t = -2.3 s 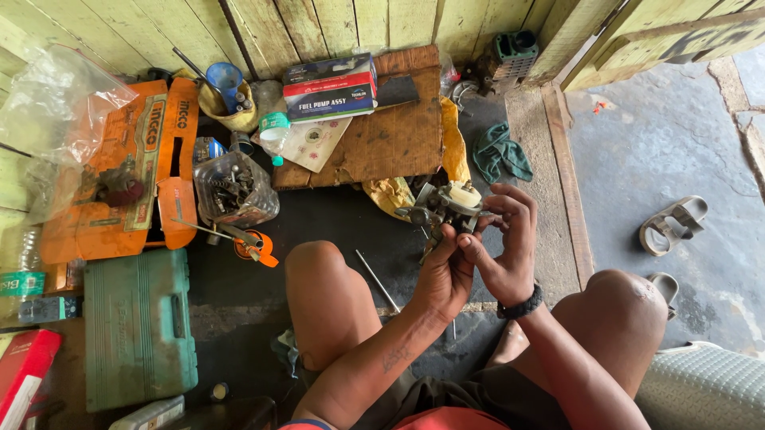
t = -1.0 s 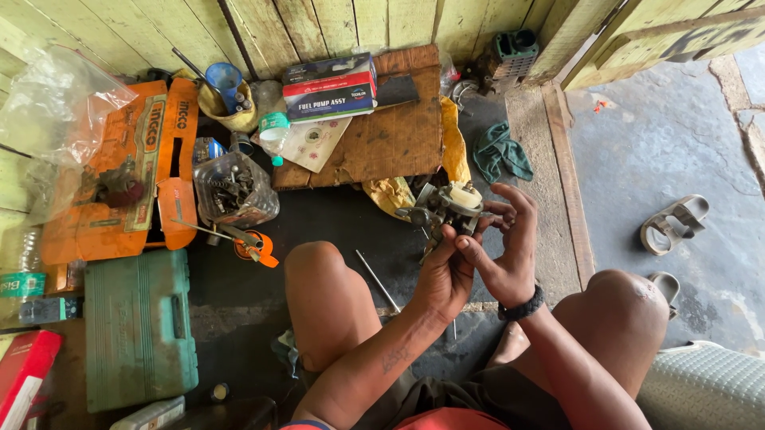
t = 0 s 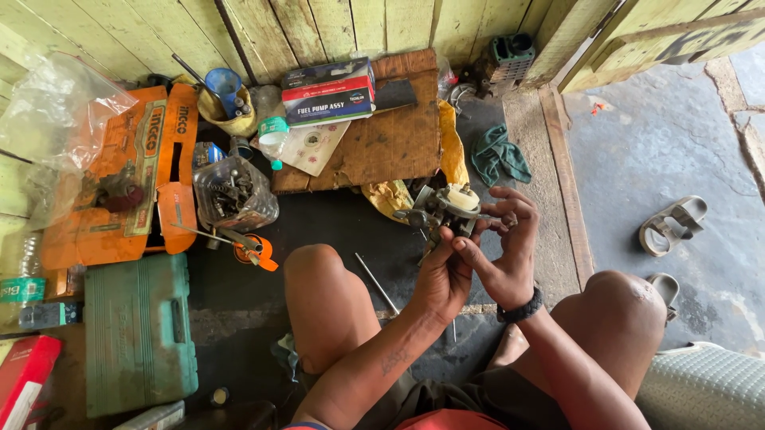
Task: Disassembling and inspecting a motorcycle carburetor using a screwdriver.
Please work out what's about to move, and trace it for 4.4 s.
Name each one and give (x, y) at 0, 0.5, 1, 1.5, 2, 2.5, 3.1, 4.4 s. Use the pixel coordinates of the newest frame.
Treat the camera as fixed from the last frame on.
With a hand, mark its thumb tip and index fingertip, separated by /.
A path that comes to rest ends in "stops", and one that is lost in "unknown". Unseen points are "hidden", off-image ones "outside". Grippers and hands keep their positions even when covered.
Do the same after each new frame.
right hand: (458, 241)/(500, 204) (455, 241)/(482, 199) (458, 241)/(495, 203) (456, 241)/(486, 199) (456, 241)/(500, 187) (455, 240)/(482, 194) (456, 240)/(491, 207) (456, 239)/(484, 201)

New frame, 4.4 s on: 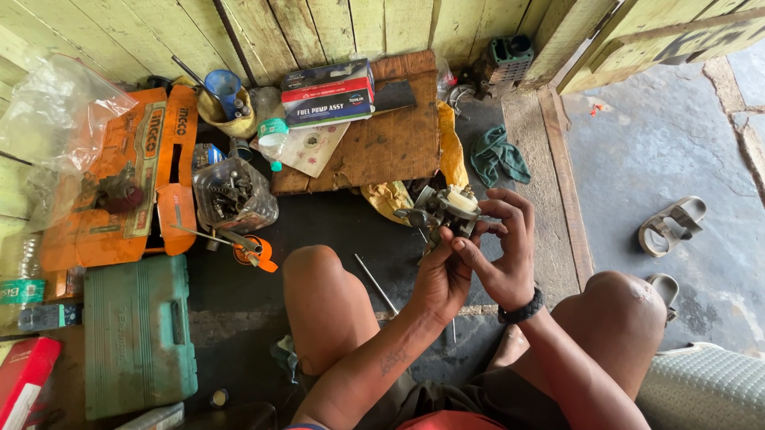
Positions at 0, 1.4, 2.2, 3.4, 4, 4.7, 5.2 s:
grey metal carburetor body: (445, 216) (445, 216) (445, 211) (450, 238) (460, 242) (446, 239) (443, 225)
cream plastic carburetor float: (461, 199) (462, 200) (460, 195) (455, 231) (457, 251) (459, 239) (457, 224)
left hand: (445, 232)/(456, 224) (446, 233)/(454, 227) (438, 226)/(463, 215) (418, 224)/(463, 232) (437, 227)/(468, 247) (402, 211)/(463, 240) (403, 234)/(440, 214)
right hand: (456, 242)/(483, 204) (455, 243)/(489, 201) (463, 241)/(499, 193) (486, 231)/(477, 215) (493, 217)/(471, 210) (485, 222)/(479, 213) (486, 220)/(475, 219)

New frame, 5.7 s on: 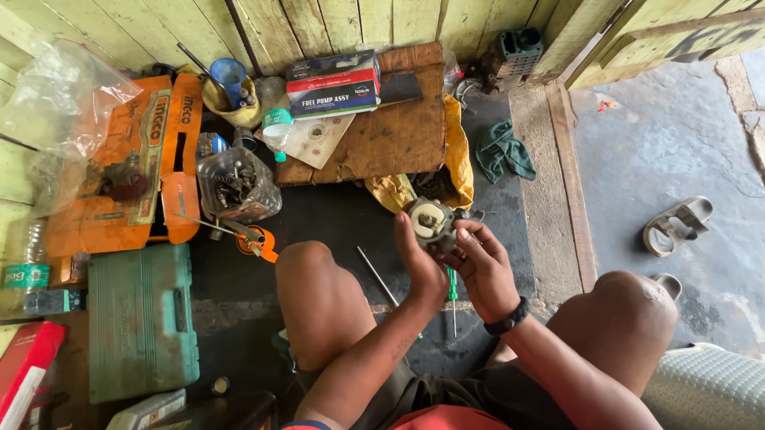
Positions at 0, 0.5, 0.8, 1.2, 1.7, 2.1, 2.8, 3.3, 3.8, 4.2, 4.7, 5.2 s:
grey metal carburetor body: (436, 231) (434, 236) (443, 241) (445, 243) (446, 245) (448, 245) (448, 247) (444, 244) (446, 245) (446, 246) (440, 244) (435, 241)
cream plastic carburetor float: (427, 220) (424, 214) (443, 222) (446, 223) (447, 224) (448, 226) (449, 228) (439, 224) (442, 226) (442, 227) (436, 224) (431, 221)
left hand: (395, 217)/(426, 204) (399, 200)/(432, 207) (423, 200)/(448, 212) (427, 199)/(452, 213) (428, 200)/(452, 211) (431, 200)/(454, 211) (433, 202)/(454, 215) (425, 201)/(445, 211) (429, 201)/(446, 211) (430, 203)/(446, 212) (422, 200)/(442, 211) (414, 200)/(432, 203)
right hand: (465, 233)/(459, 226) (467, 235)/(470, 223) (463, 240)/(467, 225) (462, 242)/(465, 230) (468, 245)/(470, 233) (469, 245)/(470, 233) (473, 246)/(474, 235) (494, 232)/(491, 230) (499, 221)/(504, 211) (498, 203)/(484, 196) (497, 194)/(489, 177) (458, 234)/(458, 232)

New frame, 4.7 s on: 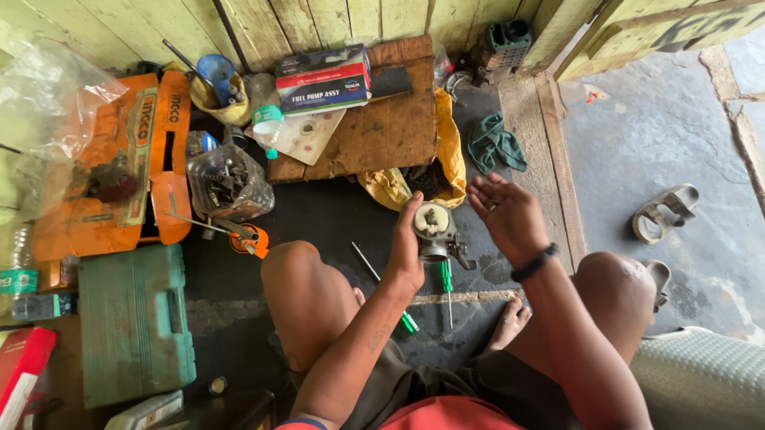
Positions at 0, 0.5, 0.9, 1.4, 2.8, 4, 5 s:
cream plastic carburetor float: (432, 220) (427, 217) (427, 214) (427, 214) (436, 220) (440, 219) (488, 210)
left hand: (418, 196)/(438, 206) (409, 196)/(427, 199) (408, 193)/(422, 189) (409, 195)/(425, 193) (406, 195)/(444, 205) (410, 196)/(447, 210) (406, 195)/(434, 206)
right hand: (492, 188)/(484, 171) (454, 230)/(453, 228) (450, 247)/(446, 255) (448, 259)/(444, 256) (442, 242)/(431, 202) (444, 238)/(435, 199) (476, 178)/(476, 192)

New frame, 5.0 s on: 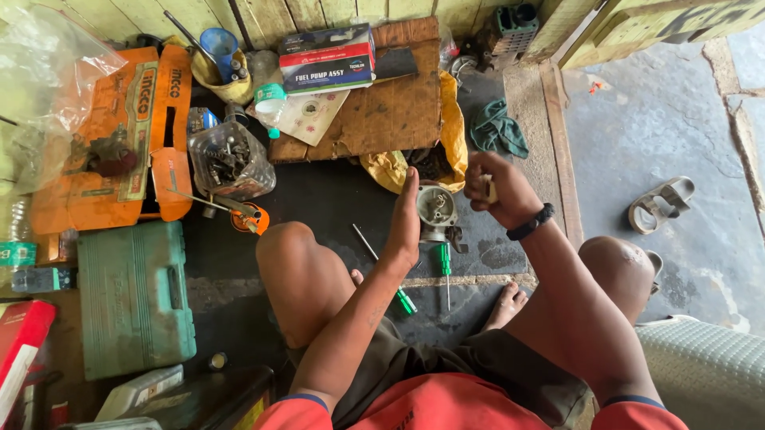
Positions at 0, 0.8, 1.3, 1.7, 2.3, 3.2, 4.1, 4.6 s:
grey metal carburetor body: (438, 214) (413, 184) (394, 193) (397, 199) (416, 215) (444, 190) (427, 196) (427, 199)
cream plastic carburetor float: (490, 190) (451, 199) (521, 172) (514, 175) (503, 180) hidden hidden hidden
left hand: (408, 173)/(436, 185) (435, 180)/(409, 164) (361, 167)/(379, 160) (368, 178)/(383, 165) (391, 181)/(424, 193) (412, 154)/(440, 161) (395, 166)/(417, 170) (399, 164)/(436, 175)
right hand: (480, 158)/(479, 172) (449, 173)/(429, 176) (542, 160)/(501, 109) (567, 125)/(543, 141) (490, 162)/(478, 151) (449, 267)/(450, 270) (426, 261)/(438, 256) (423, 261)/(431, 260)

